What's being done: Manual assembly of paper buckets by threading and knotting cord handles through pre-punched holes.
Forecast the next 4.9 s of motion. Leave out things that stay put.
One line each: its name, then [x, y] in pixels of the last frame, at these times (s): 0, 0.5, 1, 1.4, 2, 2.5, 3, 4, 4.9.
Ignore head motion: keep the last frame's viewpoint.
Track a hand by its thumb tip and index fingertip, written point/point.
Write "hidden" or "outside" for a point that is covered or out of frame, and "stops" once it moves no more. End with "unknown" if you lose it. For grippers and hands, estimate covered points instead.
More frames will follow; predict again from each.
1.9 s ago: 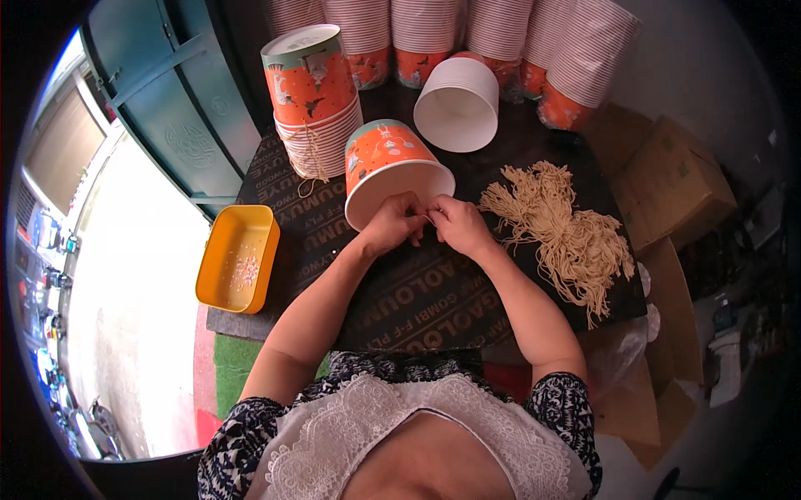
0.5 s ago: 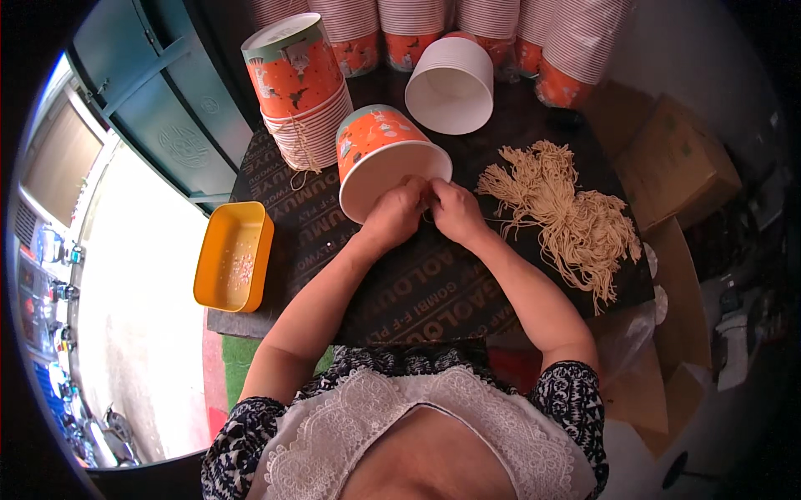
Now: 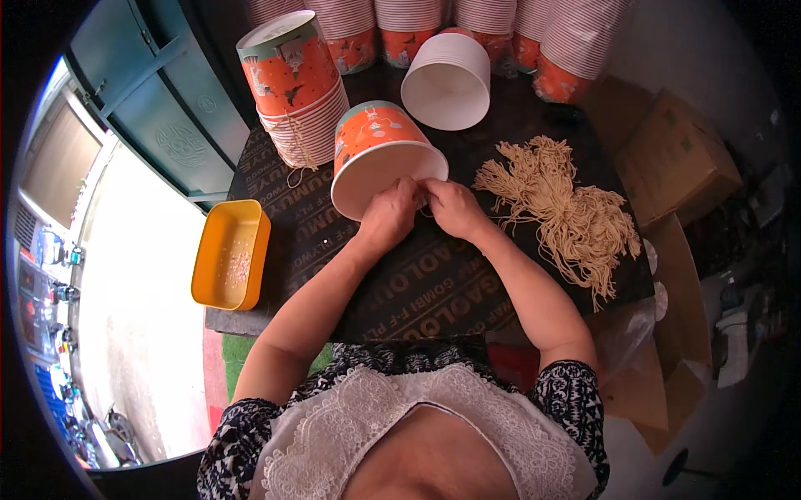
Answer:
orange printed paper bucket: [387, 157] [388, 157] [386, 159] [382, 159] [382, 159] [367, 162] [368, 161] [378, 157] [376, 158]
tan handle cord: [423, 207] [422, 209] [421, 209] [421, 210] [422, 210] [416, 203] [417, 200] [437, 186] [422, 200]
right hand: [430, 193]/[422, 185] [425, 200]/[425, 193] [429, 211]/[429, 207] [433, 218]/[433, 213] [437, 220]/[436, 214] [430, 209]/[426, 199] [428, 204]/[426, 195] [457, 188]/[459, 186] [432, 203]/[434, 200]

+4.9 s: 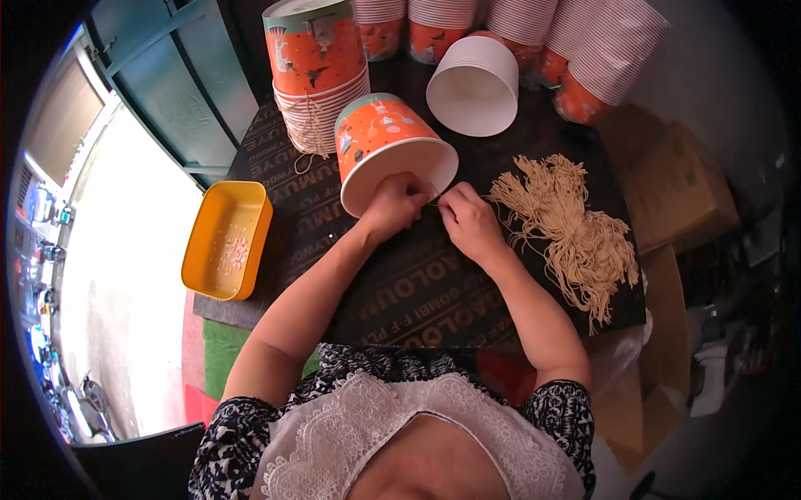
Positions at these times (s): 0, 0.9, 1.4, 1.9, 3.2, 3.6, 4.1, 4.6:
orange printed paper bucket: [392, 154] [386, 156] [385, 156] [385, 165] [380, 165] [384, 161] [388, 157] [394, 155]
left hand: [430, 194]/[426, 199] [420, 201]/[423, 181] [423, 201]/[424, 181] [425, 205]/[425, 186] [419, 203]/[421, 184] [415, 205]/[419, 186] [414, 202]/[411, 187] [413, 212]/[415, 200]
right hand: [443, 208]/[445, 205] [435, 205]/[438, 201] [431, 199]/[436, 196] [434, 199]/[440, 197] [432, 208]/[430, 201] stops

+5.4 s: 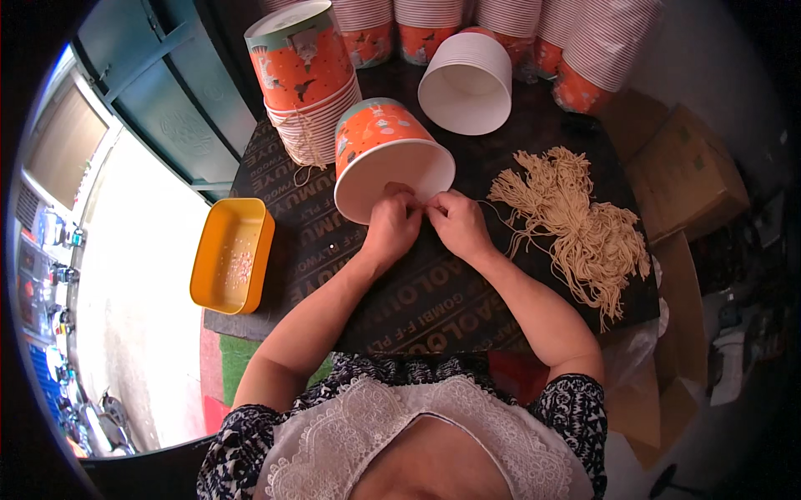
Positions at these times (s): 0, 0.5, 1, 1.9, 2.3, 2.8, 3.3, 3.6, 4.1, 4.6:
orange printed paper bucket: [390, 157] [389, 158] [382, 158] [402, 140] [375, 160] [349, 118] [348, 123] [376, 130] [385, 168] [383, 194]
tan handle cord: [423, 206] [427, 214] [426, 217] hidden hidden [433, 177] [412, 210] [413, 218] [458, 186] [451, 175]
left hand: [417, 213]/[417, 207] [413, 210]/[409, 206] [405, 207]/[400, 201] [409, 214]/[390, 209] [342, 183]/[330, 183] [317, 166]/[334, 175] [333, 170]/[355, 181] [352, 176]/[371, 190] [333, 194]/[347, 193] [333, 197]/[314, 192]
right hand: [428, 208]/[431, 206] [438, 216]/[440, 213] [441, 220]/[444, 218] [455, 150]/[459, 151] [414, 159]/[406, 130] [457, 201]/[462, 196] [446, 212]/[448, 200] [427, 193]/[435, 205] [472, 171]/[455, 214] [496, 147]/[467, 175]

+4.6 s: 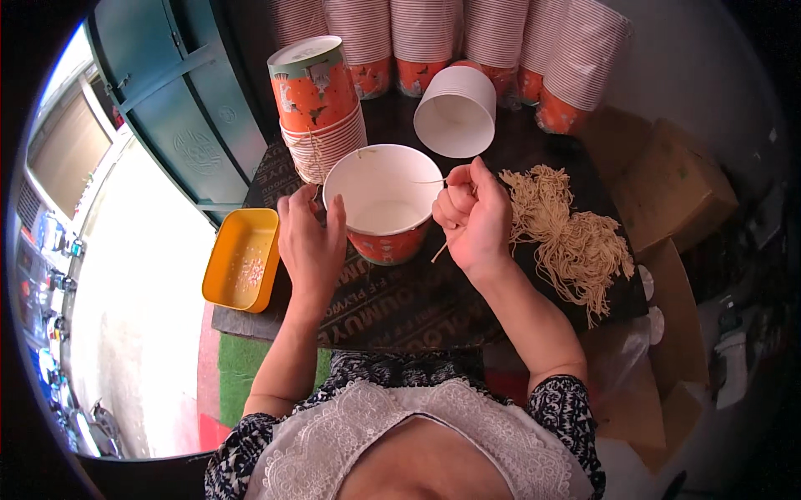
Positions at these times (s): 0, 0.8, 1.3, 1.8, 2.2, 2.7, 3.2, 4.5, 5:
orange printed paper bucket: [384, 203] [388, 195] [388, 195] [388, 195] [388, 195] [382, 197] [383, 196] [378, 183] [374, 184]
tan handle cord: [441, 184] [440, 212] [443, 227] [446, 216] [446, 212] [445, 206] [448, 200] [411, 214] [395, 218]
left hand: [341, 205]/[325, 201] [418, 267]/[419, 260] [399, 242]/[401, 237] [364, 224]/[361, 221] [367, 224]/[362, 222] [401, 224]/[409, 218] [401, 227]/[401, 227] [407, 212]/[406, 221] [403, 214]/[403, 221]
right hand: [478, 159]/[454, 182] [464, 237]/[473, 216] [433, 259]/[440, 258] [427, 251]/[439, 258] [424, 244]/[432, 251] [421, 237]/[427, 242] [429, 239]/[435, 226] [427, 222]/[422, 213] [438, 204]/[432, 187]

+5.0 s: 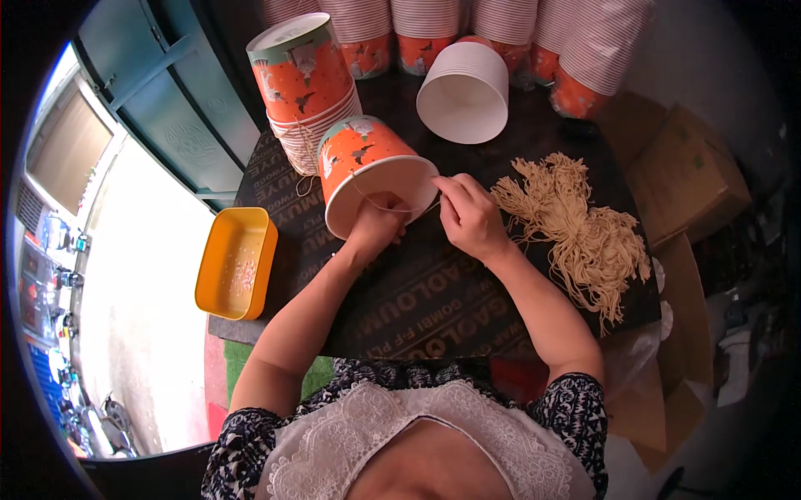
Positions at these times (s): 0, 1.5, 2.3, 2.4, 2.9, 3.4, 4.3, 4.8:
tan handle cord: [398, 211] [391, 219] [393, 211] [392, 210] [393, 206] [397, 212] [390, 243] [388, 247]
right hand: [445, 198]/[439, 180] [432, 197]/[427, 186] [420, 203]/[422, 203] [420, 205]/[423, 205] [423, 219]/[423, 215] [425, 205]/[422, 198] [426, 207]/[416, 199] [424, 213]/[422, 209]

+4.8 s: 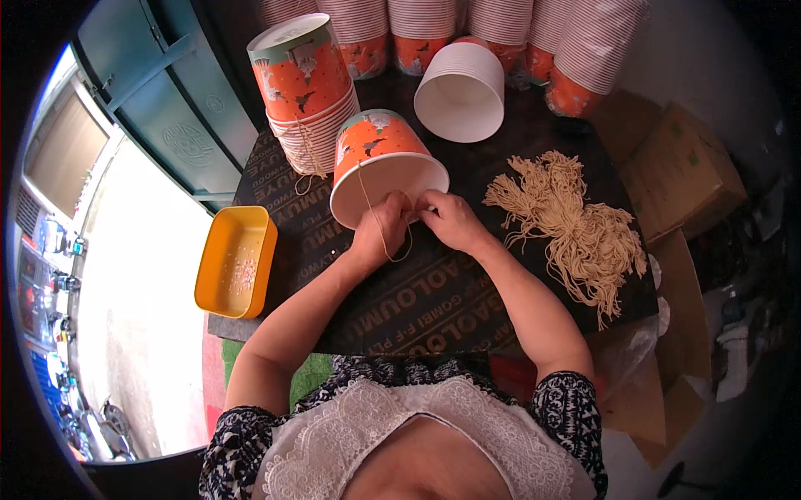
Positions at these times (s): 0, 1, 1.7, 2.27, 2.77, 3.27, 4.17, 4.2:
orange printed paper bucket: [386, 167] [382, 167] [378, 168] [378, 169] [381, 168] [382, 167] [368, 185] [367, 184]
tan handle cord: [386, 245] [388, 242] [384, 233] [391, 228] [394, 222] [397, 218] [404, 236] [403, 235]
left hand: [409, 214]/[402, 208] [402, 212]/[402, 206] [402, 212]/[400, 210] [417, 207]/[414, 215] [413, 204]/[409, 214] [411, 205]/[410, 213] [397, 216]/[397, 226] [396, 217]/[396, 226]
right hand: [421, 211]/[419, 207] [424, 220]/[426, 215] [439, 220]/[421, 209] [435, 222]/[425, 215] [427, 208]/[433, 210] [406, 258]/[413, 257] [420, 227]/[415, 219] [420, 232]/[415, 222]

